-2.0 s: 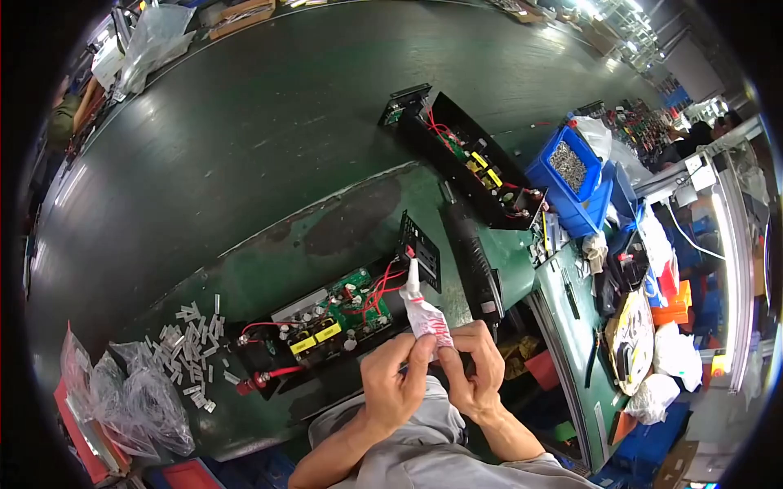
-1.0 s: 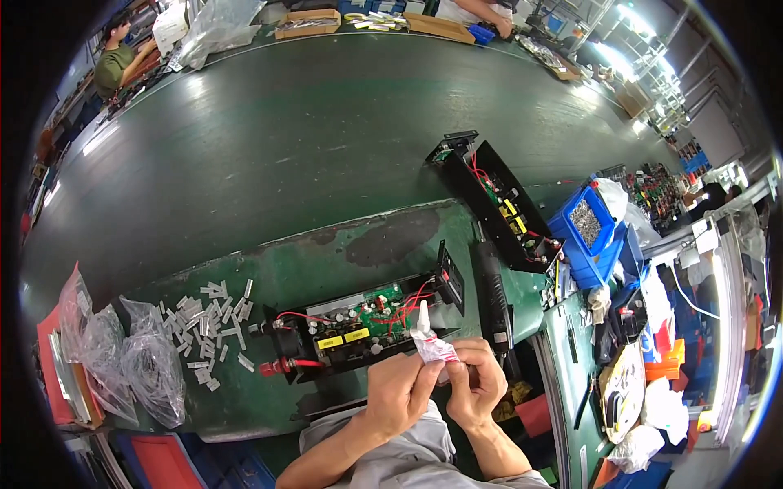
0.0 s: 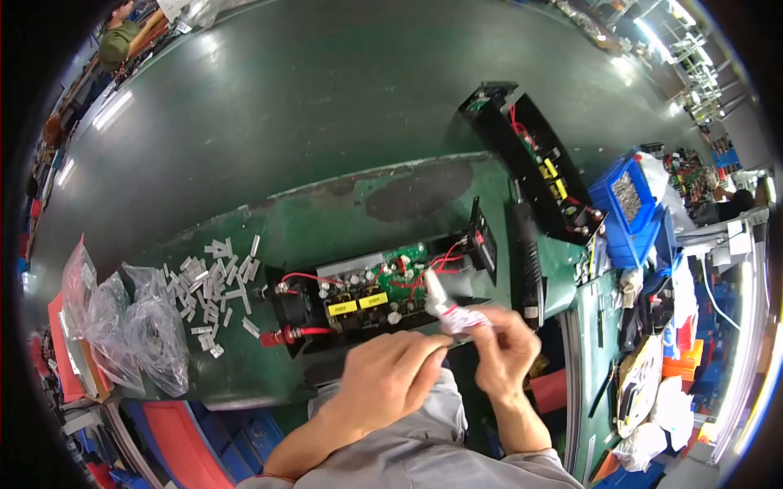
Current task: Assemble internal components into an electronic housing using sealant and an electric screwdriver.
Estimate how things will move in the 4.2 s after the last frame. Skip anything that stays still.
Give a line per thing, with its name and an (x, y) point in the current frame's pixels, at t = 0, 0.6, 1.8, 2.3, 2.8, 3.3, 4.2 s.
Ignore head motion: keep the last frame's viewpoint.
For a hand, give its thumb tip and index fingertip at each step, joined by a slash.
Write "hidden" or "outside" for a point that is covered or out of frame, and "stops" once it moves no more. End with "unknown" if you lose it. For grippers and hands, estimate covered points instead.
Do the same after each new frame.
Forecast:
white and red sealant tube: (455, 317) (423, 298) (334, 281) (332, 235) (305, 238) (301, 226) (320, 227)
metal tweezers: (601, 328) (601, 328) (613, 318) (510, 271) (446, 265) (430, 266) (434, 261)
left hand: (433, 353)/(438, 343) (361, 328)/(373, 316) (326, 288)/(329, 285) (348, 256)/(344, 250) (340, 257)/(335, 240) (343, 259)/(322, 232) (365, 272)/(338, 231)
right hand: (468, 323)/(465, 315) (449, 316)/(453, 295) (611, 333)/(613, 331) (512, 284)/(517, 271) (430, 277)/(425, 263) (419, 274)/(413, 260) (408, 267)/(407, 256)

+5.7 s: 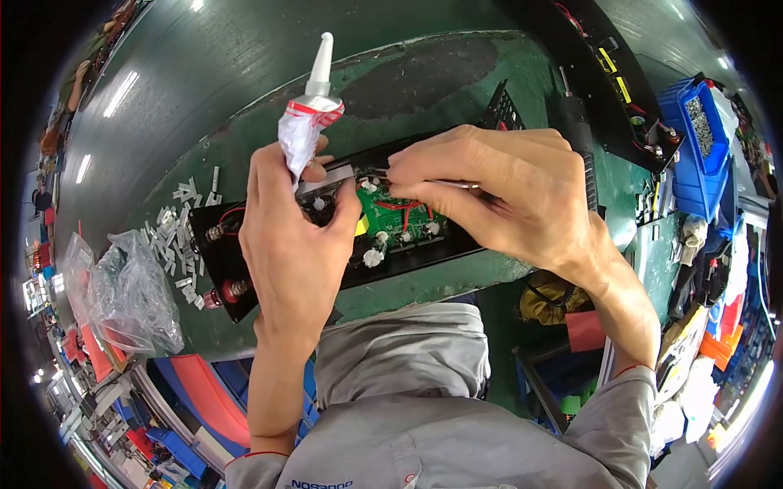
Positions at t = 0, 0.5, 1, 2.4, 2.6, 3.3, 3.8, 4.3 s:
white and red sealant tube: (303, 126) (299, 128) (296, 131) (304, 133) (305, 128) (294, 129) (350, 246) (407, 265)
metal tweezers: (438, 182) (430, 184) (448, 188) (433, 186) (439, 181) (654, 295) stops
left hand: (338, 189)/(307, 150) (340, 189)/(304, 154) (334, 189)/(306, 151) (336, 182)/(305, 151) (344, 183)/(309, 152) (337, 183)/(309, 149) (364, 296)/(405, 281) (433, 312)/(431, 315)
right hand: (415, 190)/(412, 173) (400, 199)/(397, 180) (420, 194)/(416, 173) (403, 192)/(399, 175) (405, 191)/(399, 173) (667, 301)/(680, 296) (395, 306)/(384, 257) (427, 284)/(401, 266)

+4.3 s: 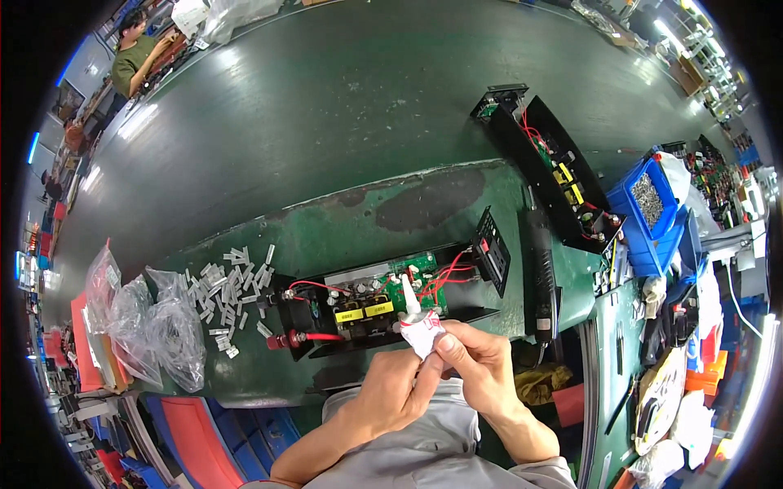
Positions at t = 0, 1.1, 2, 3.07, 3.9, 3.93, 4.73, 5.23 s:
white and red sealant tube: (420, 330) (413, 289) (411, 286) (415, 291) (407, 292) (407, 292) (349, 296) (348, 286)
metal tweezers: (619, 348) (619, 348) (619, 348) (619, 348) (619, 348) (619, 348) (621, 328) (621, 313)
left hand: (438, 361)/(435, 366) (388, 352)/(388, 339) (390, 348)/(391, 337) (382, 324)/(383, 313) (383, 325)/(383, 312) (383, 325)/(384, 313) (350, 289)/(344, 273) (366, 296)/(353, 284)
right hand: (434, 341)/(415, 331) (440, 309)/(430, 289) (449, 313)/(427, 286) (449, 318)/(434, 290) (439, 313)/(423, 290) (438, 314)/(423, 291) (588, 339)/(599, 326) (629, 341)/(629, 329)

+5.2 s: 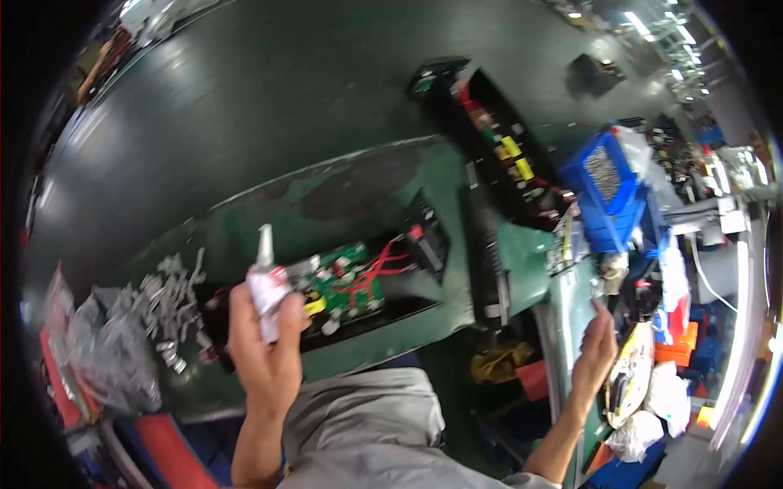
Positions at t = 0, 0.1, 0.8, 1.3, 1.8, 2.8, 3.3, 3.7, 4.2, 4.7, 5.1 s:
white and red sealant tube: (268, 291) (271, 287) (246, 292) (251, 294) (254, 294) (324, 274) (517, 337) hidden hidden hidden hidden
metal tweezers: (573, 291) (575, 289) (365, 268) (322, 264) (329, 268) (539, 309) (589, 317) (589, 317) hidden hidden hidden
black housing with circuit board: (333, 291) (333, 291) (333, 291) (333, 291) (333, 291) (333, 291) (333, 291) (333, 291) (299, 282) (192, 143) (192, 111)
left hand: (287, 299)/(274, 288) (288, 297)/(275, 280) (276, 302)/(257, 281) (277, 306)/(263, 278) (283, 306)/(263, 281) (327, 293)/(329, 261) (511, 363)/(517, 331) (285, 275)/(281, 244) (250, 260)/(252, 248) (151, 125)/(154, 122) (144, 109)/(148, 97)
right hand: (589, 318)/(588, 306) (571, 310)/(571, 290) (372, 285)/(350, 259) (356, 278)/(346, 263) (352, 282)/(346, 264) (588, 326)/(592, 324) (496, 352)/(509, 341) (608, 313)/(613, 312) (550, 314)/(555, 304) (530, 287)/(533, 277) (534, 262)/(535, 251)

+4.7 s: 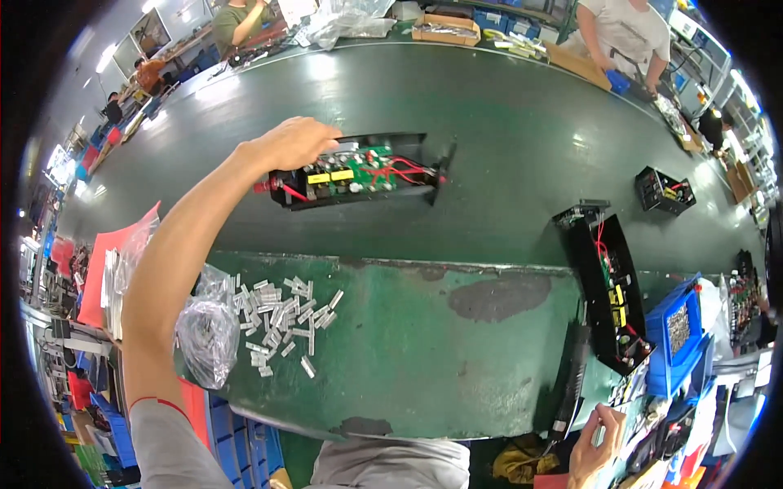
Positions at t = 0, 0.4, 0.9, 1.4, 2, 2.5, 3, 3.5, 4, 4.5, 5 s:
black housing with circuit board: (351, 171) (352, 135) (310, 134) stops
black housing with circuit board: (664, 192) (664, 192) (664, 192) (663, 186) (650, 156) (563, 215) (454, 365) (454, 377) (447, 372) stops
left hand: (335, 146)/(335, 142) (320, 118)/(327, 108) (485, 233)/(488, 203) (487, 222)/(483, 197) (461, 220)/(456, 193) (425, 215)/(421, 199) (396, 330)/(385, 292) (371, 364)/(354, 311) (355, 360)/(352, 336) (358, 390)/(352, 353) (354, 396)/(353, 384)
right hand: (595, 417)/(601, 410) (607, 399)/(612, 392) (681, 262)/(682, 254) (663, 190)/(656, 196) (654, 158)/(653, 175) (611, 263)/(613, 230) (515, 358)/(495, 332) (577, 377)/(581, 357) (501, 415)/(512, 398) (509, 424)/(516, 417) (506, 434)/(516, 428)

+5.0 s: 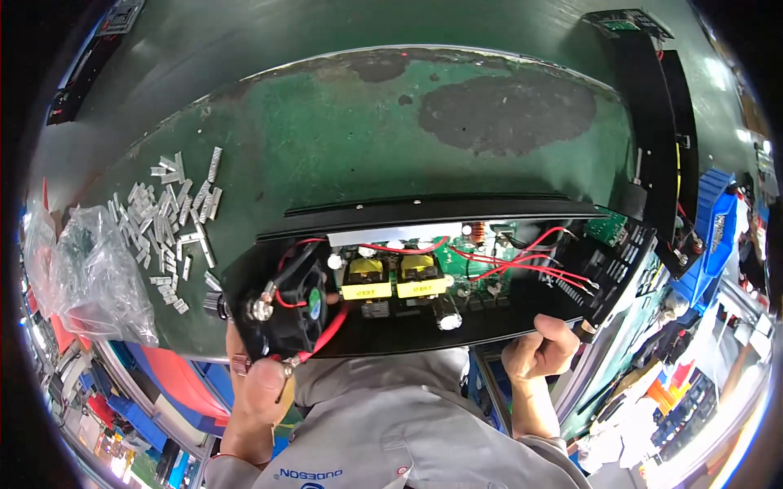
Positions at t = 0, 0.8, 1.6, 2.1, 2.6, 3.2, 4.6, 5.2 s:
black housing with circuit board: (422, 279) (439, 256) (420, 270) (420, 270) (420, 270) (420, 270) (420, 270) (425, 255)
left hand: (270, 355)/(278, 303) (299, 318)/(266, 261) (129, 262)/(126, 253) (134, 268)/(129, 258) (138, 264)/(136, 256) (120, 272)/(115, 258) (381, 392)/(381, 383) (359, 346)/(361, 313)
right hand: (520, 331)/(533, 324) (553, 289)/(560, 272) (552, 289)/(560, 271) (543, 278)/(551, 259) (560, 276)/(573, 246) (545, 294)/(555, 266) (398, 373)/(406, 373) (412, 319)/(423, 316)

